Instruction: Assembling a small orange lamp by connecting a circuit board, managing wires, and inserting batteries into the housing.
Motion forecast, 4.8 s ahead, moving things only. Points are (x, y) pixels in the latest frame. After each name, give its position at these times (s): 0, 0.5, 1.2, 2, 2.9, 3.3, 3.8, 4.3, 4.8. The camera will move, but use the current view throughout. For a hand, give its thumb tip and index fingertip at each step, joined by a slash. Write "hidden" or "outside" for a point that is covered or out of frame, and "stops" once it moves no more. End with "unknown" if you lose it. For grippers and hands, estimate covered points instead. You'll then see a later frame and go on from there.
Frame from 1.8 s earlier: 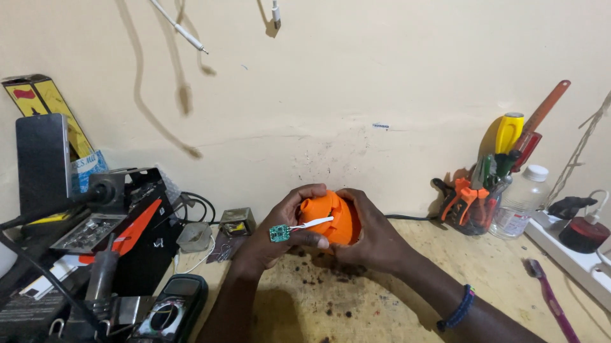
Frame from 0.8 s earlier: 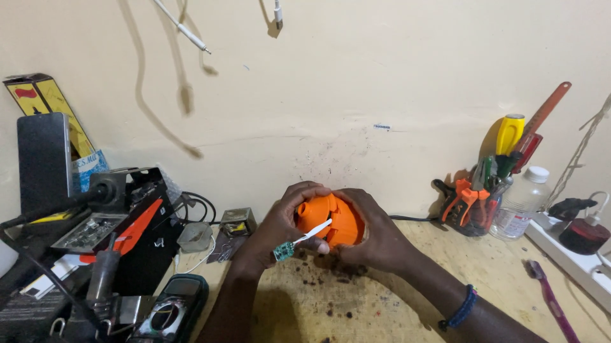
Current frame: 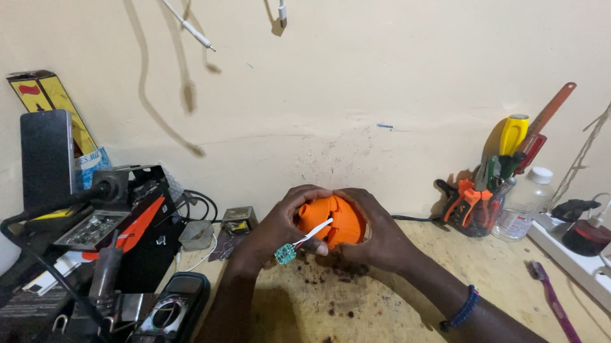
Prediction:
orange lamp base with green batteries: (346, 223) (347, 221) (348, 219) (350, 225) (352, 219) (350, 222) (331, 239) (333, 255) (333, 255)
orange conical lamp lid: (317, 214) (317, 214) (322, 211) (325, 212) (330, 211) (331, 212) (324, 215) (328, 230) (329, 232)
small green circuit board with wire: (285, 254) (295, 260) (304, 262) (323, 251) (343, 255) (339, 251) (326, 234) (351, 184) (352, 185)
left hand: (331, 260)/(332, 195) (335, 261)/(331, 195) (346, 249)/(333, 184) (339, 251)/(330, 187) (347, 242)/(340, 183) (351, 245)/(345, 188) (345, 256)/(330, 198) (348, 273)/(339, 213) (347, 263)/(339, 216)
right hand: (341, 252)/(336, 195) (341, 251)/(334, 194) (336, 251)/(335, 190) (349, 248)/(340, 190) (350, 245)/(341, 187) (345, 248)/(338, 190) (342, 240)/(337, 187) (347, 219)/(346, 217) (349, 217)/(347, 217)

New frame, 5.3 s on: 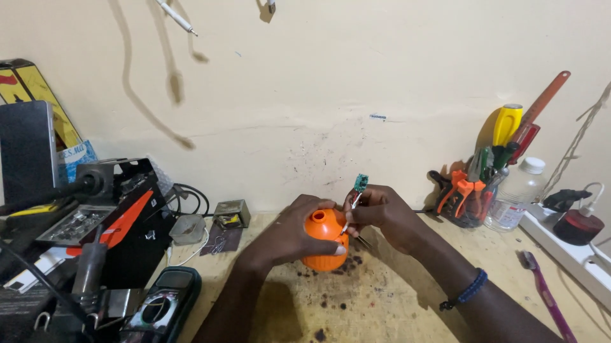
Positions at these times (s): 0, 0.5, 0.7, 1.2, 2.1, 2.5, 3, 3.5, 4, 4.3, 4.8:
orange conical lamp lid: (324, 226) (326, 225) (323, 223) (299, 195) (308, 196) (315, 196) (310, 201) (310, 200) (311, 230) (315, 233) (338, 221)
small green circuit board with wire: (361, 183) (366, 191) (366, 189) (339, 183) (307, 204) (307, 202) (307, 199) (308, 198) (336, 190) (316, 193) (359, 181)
left hand: (343, 258)/(332, 210) (344, 256)/(334, 207) (341, 252)/(329, 205) (293, 180)/(314, 170) (299, 191)/(316, 177) (316, 206)/(324, 183) (296, 182)/(320, 179) (287, 178)/(310, 176) (302, 189)/(306, 189) (298, 179)/(310, 192) (339, 262)/(347, 198)
right hand: (343, 216)/(346, 215) (346, 220)/(348, 227) (344, 219)/(347, 225) (342, 223)/(333, 210) (329, 225)/(319, 214) (331, 219)/(321, 208) (330, 223)/(321, 210) (330, 225)/(324, 212) (329, 229)/(335, 217) (326, 233)/(324, 215) (343, 216)/(344, 203)

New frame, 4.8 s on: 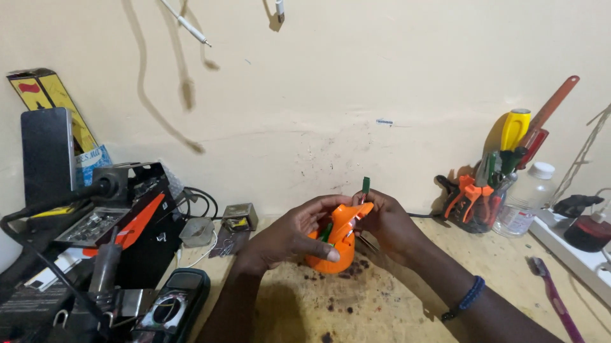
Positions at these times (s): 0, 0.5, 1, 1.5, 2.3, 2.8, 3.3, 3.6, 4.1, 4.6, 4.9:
orange conical lamp lid: (346, 224) (338, 217) (326, 201) (317, 200) (333, 224) (333, 226) (317, 208) (329, 210) (332, 216) (344, 233) (336, 229)
small green circuit board with wire: (366, 185) (362, 183) (371, 193) (382, 204) (391, 194) (391, 200) (390, 198) (388, 199) (380, 191) (381, 193) (384, 198)
left hand: (346, 264)/(354, 201) (336, 251)/(331, 201) (328, 228)/(320, 184) (335, 233)/(321, 179) (351, 259)/(342, 207) (354, 258)/(338, 209) (318, 197)/(308, 187) (308, 192)/(318, 188) (333, 213)/(329, 192) (369, 267)/(336, 211) (361, 258)/(347, 207)
right hand: (350, 219)/(351, 206) (354, 210)/(356, 200) (355, 211)/(360, 198) (363, 224)/(358, 211) (368, 207)/(371, 198) (365, 220)/(363, 215) (363, 214)/(357, 207) (355, 214)/(347, 194) (358, 216)/(354, 206) (358, 207)/(358, 202) (354, 219)/(355, 209)

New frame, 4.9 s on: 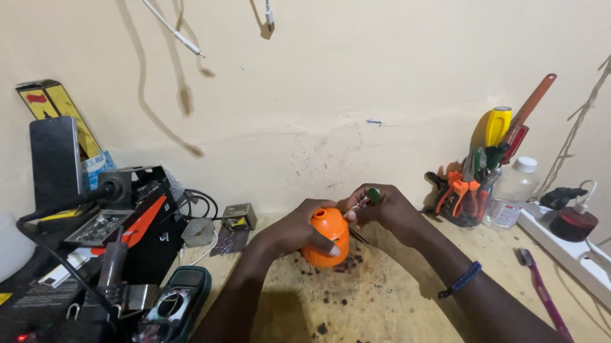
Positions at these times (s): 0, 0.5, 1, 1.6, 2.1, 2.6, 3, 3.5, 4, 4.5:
orange lamp base with green batteries: (326, 252) (333, 247) (332, 248) (329, 246) (330, 245) (316, 249) stops
small green circuit board with wire: (373, 195) (369, 188) (372, 199) (374, 220) (331, 240) (305, 243) (319, 252) (327, 255) (358, 199) (359, 200)
left hand: (350, 252)/(338, 204) (345, 266)/(336, 210) (353, 255)/(341, 205) (328, 256)/(335, 207) (324, 263)/(338, 211) (321, 261)/(329, 219) (311, 251)/(331, 218) (317, 255)/(329, 217) (322, 256)/(327, 215) (325, 260)/(329, 215)
right hand: (346, 216)/(347, 207) (348, 210)/(349, 203) (347, 219)/(345, 210) (351, 221)/(345, 215) (340, 236)/(340, 221) (329, 241)/(330, 227) (329, 241)/(331, 229) (334, 243)/(333, 227) (335, 222)/(331, 220) (334, 224)/(331, 220)

